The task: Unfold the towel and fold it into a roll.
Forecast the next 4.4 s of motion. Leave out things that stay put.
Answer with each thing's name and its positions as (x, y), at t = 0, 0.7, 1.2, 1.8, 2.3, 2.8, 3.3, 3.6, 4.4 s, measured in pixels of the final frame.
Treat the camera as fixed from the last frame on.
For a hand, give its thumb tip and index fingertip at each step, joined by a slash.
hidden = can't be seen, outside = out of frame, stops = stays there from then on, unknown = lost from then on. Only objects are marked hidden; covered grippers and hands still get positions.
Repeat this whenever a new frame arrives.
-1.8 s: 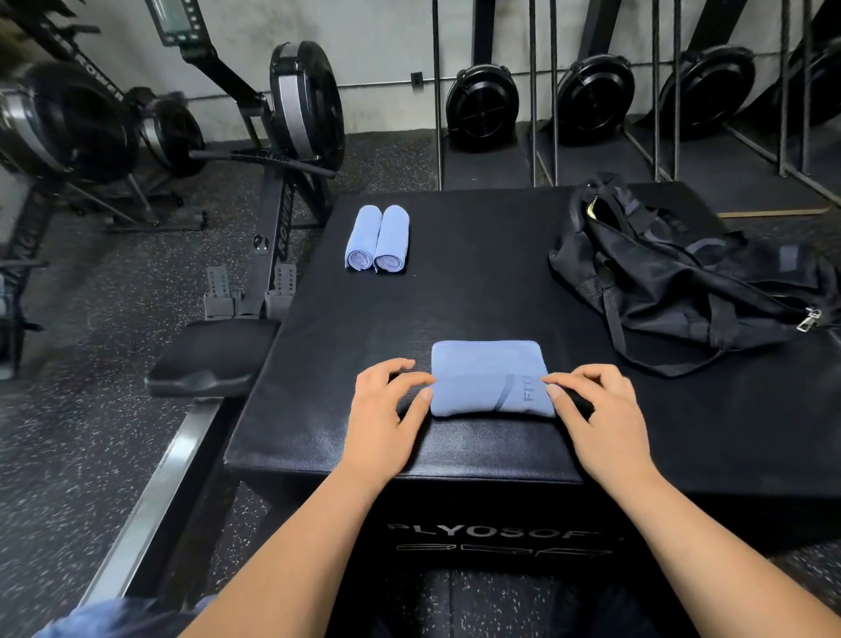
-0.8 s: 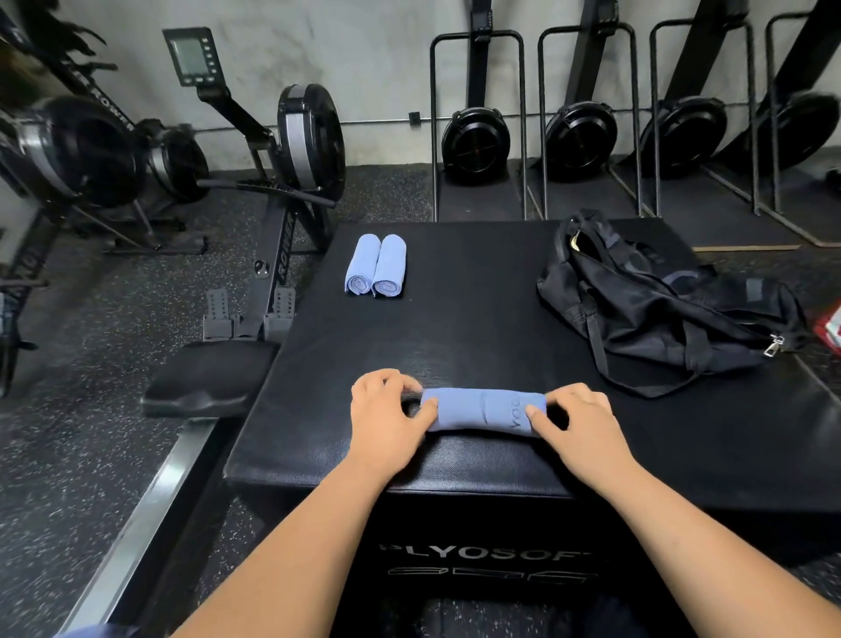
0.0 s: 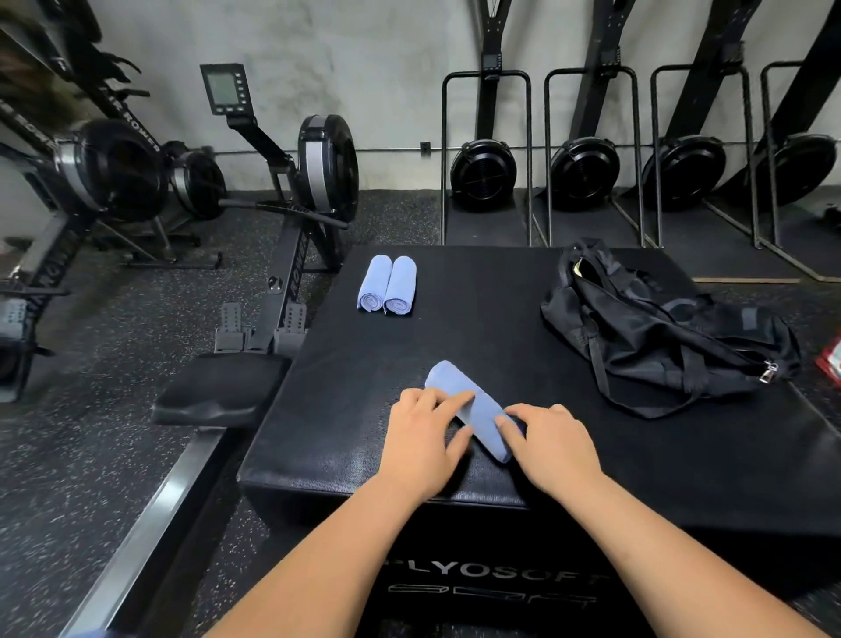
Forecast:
light blue towel: (470, 409) (465, 392) (449, 344) (432, 296) (425, 284) stops
left hand: (469, 427)/(466, 395) (465, 420)/(459, 380) (420, 377)/(410, 346) (411, 363)/(393, 335) (410, 364)/(393, 338) (410, 365)/(392, 339) (397, 378)/(377, 359) (374, 388)/(353, 359) (149, 562)/(114, 527)
right hand: (502, 414)/(503, 414) (475, 434)/(473, 395) (447, 375)/(452, 345) (432, 320)/(439, 295) (427, 307)/(429, 283) (427, 312)/(426, 281) (427, 344)/(420, 310) (390, 366)/(385, 326) (169, 540)/(158, 482)

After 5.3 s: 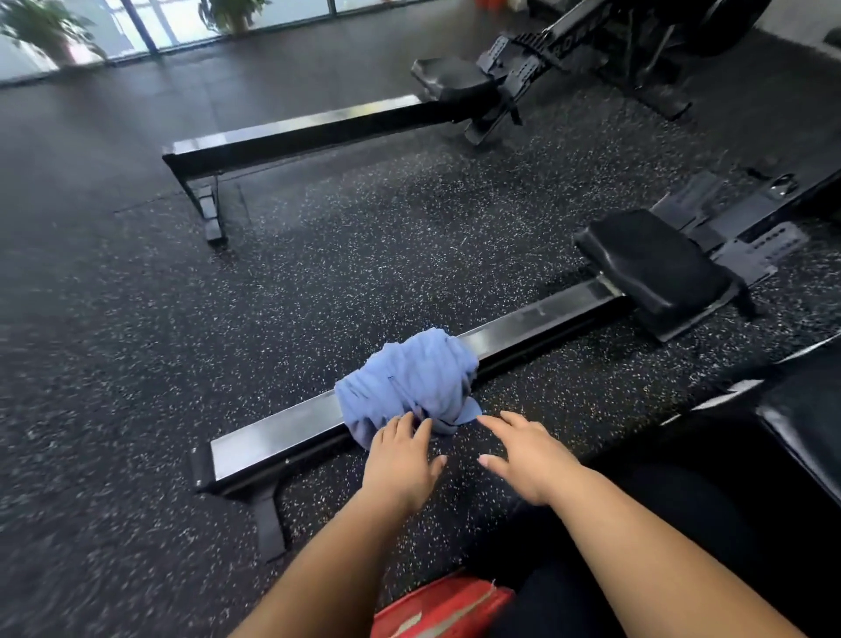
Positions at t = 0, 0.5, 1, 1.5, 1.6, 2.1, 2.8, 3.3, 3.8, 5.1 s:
light blue towel with Yoga Fitness print: (410, 381) (410, 381) (415, 375) (427, 376) (431, 378) (477, 374) (810, 364) outside outside outside
left hand: (445, 453)/(426, 416) (427, 411)/(418, 375) (421, 392)/(406, 372) (406, 366)/(413, 340) (410, 353)/(420, 330) (492, 289)/(513, 282) (822, 184)/outside unknown
right hand: (480, 453)/(480, 411) (462, 427)/(462, 392) (459, 412)/(465, 382) (477, 407)/(483, 372) (484, 402)/(489, 366) (541, 362)/(542, 312) outside unknown

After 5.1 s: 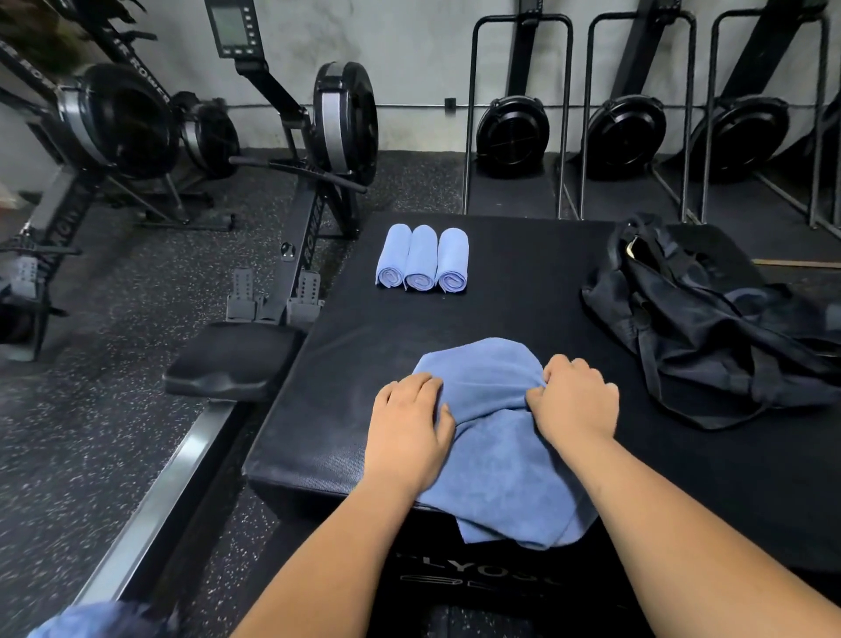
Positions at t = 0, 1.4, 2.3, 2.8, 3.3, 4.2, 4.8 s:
light blue towel with Yoga Fitness print: (497, 441) (476, 432) (500, 434) (500, 437) (501, 433) (502, 401) (501, 408)
left hand: (442, 406)/(439, 396) (448, 332)/(434, 327) (478, 393)/(463, 354) (470, 393)/(460, 360) (459, 383)/(448, 374) (463, 395)/(457, 367) (483, 510)/(475, 472)
right hand: (547, 392)/(553, 384) (526, 389)/(537, 378) (534, 352)/(545, 356) (563, 362)/(561, 343) (567, 364)/(564, 354) (549, 397)/(543, 371) (550, 505)/(545, 460)

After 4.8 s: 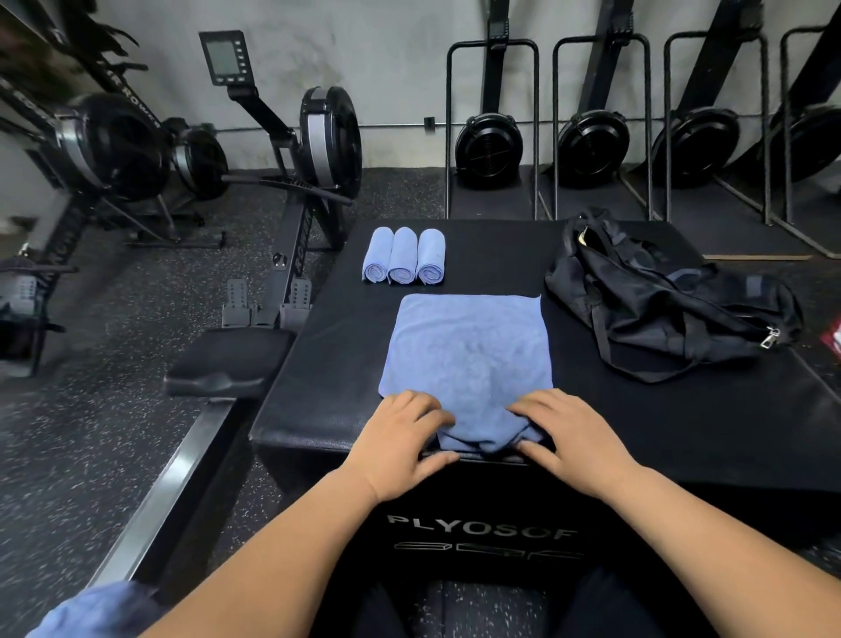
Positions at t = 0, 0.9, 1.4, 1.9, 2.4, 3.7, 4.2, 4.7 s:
light blue towel with Yoga Fitness print: (470, 368) (473, 365) (473, 365) (472, 365) (479, 366) (475, 372) (473, 359) (470, 350)
left hand: (457, 451)/(451, 423) (444, 391)/(448, 369) (428, 384)/(433, 367) (471, 416)/(463, 400) (452, 409)/(434, 398) (401, 397)/(395, 392) (395, 335)/(398, 336) (393, 289)/(395, 290)
right hand: (513, 444)/(510, 410) (522, 382)/(522, 390) (515, 378)/(523, 386) (533, 399)/(522, 377) (550, 356)/(557, 372) (562, 367)/(560, 366) (571, 340)/(571, 345) (566, 312)/(566, 320)

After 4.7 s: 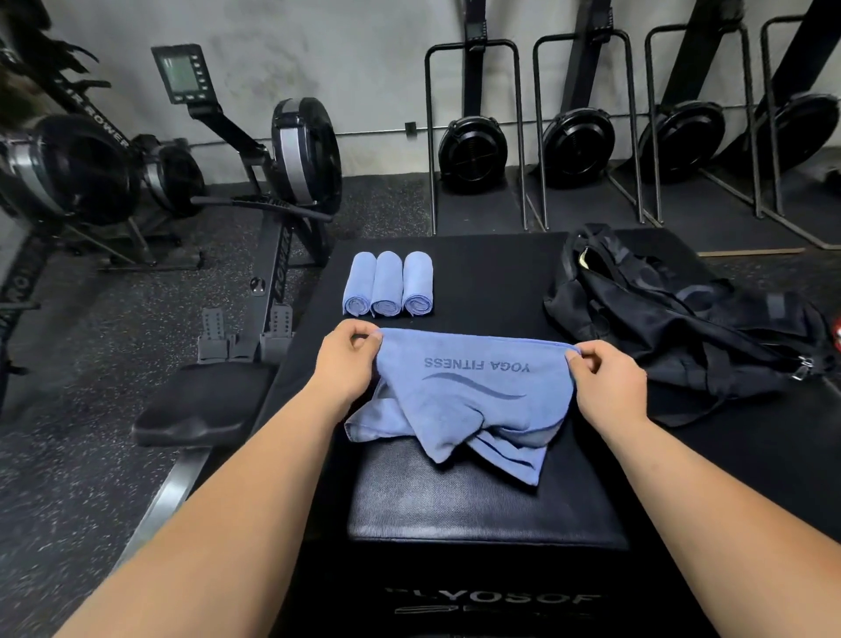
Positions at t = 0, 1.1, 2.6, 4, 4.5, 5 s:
light blue towel with Yoga Fitness print: (467, 401) (459, 401) (464, 383) (465, 379) (461, 362) (472, 370)
left hand: (375, 334)/(377, 335) (377, 334)/(377, 339) (381, 310)/(376, 308) (287, 207)/(275, 211) (292, 210)/(283, 215) (300, 217)/(300, 237)
right hand: (573, 351)/(573, 359) (557, 357)/(556, 361) (563, 323)/(567, 317) (656, 189)/(657, 191) (645, 222)/(646, 216) (647, 224)/(658, 220)

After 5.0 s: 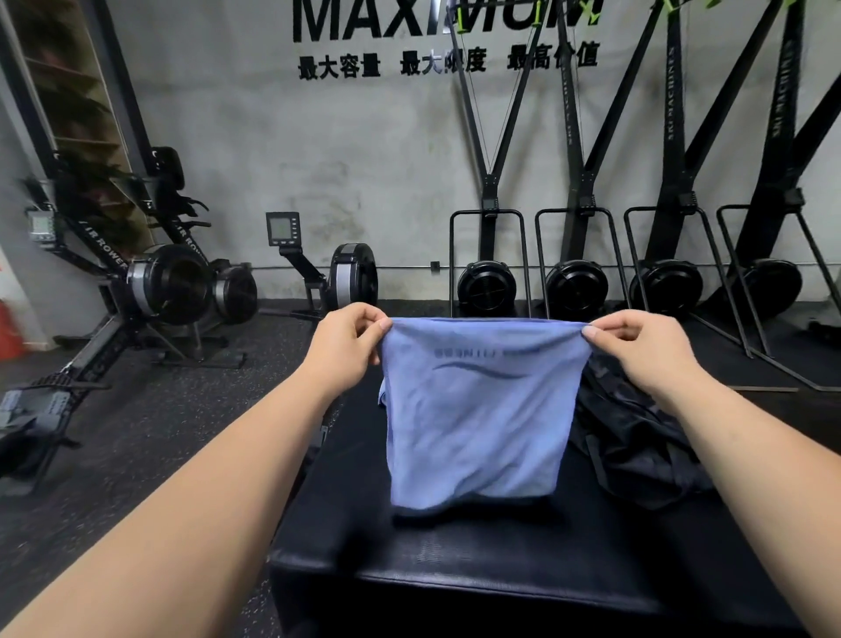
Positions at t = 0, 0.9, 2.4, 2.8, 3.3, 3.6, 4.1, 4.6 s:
light blue towel with Yoga Fitness print: (480, 410) (477, 416) (479, 491) (479, 491) (477, 493) (478, 497) (475, 503) (473, 505)
left hand: (386, 325)/(385, 335) (382, 325)/(383, 332) (450, 453)/(434, 426) (430, 484)/(424, 472) (403, 553)/(397, 552) (403, 553)/(394, 558) (381, 569)/(378, 576) (377, 562)/(370, 579)
right hand: (582, 341)/(587, 340) (579, 341)/(587, 344) (513, 440)/(529, 423) (514, 478)/(521, 468) (570, 559)/(581, 566) (572, 570)/(576, 572) (579, 580)/(578, 584) (585, 587)/(586, 589)

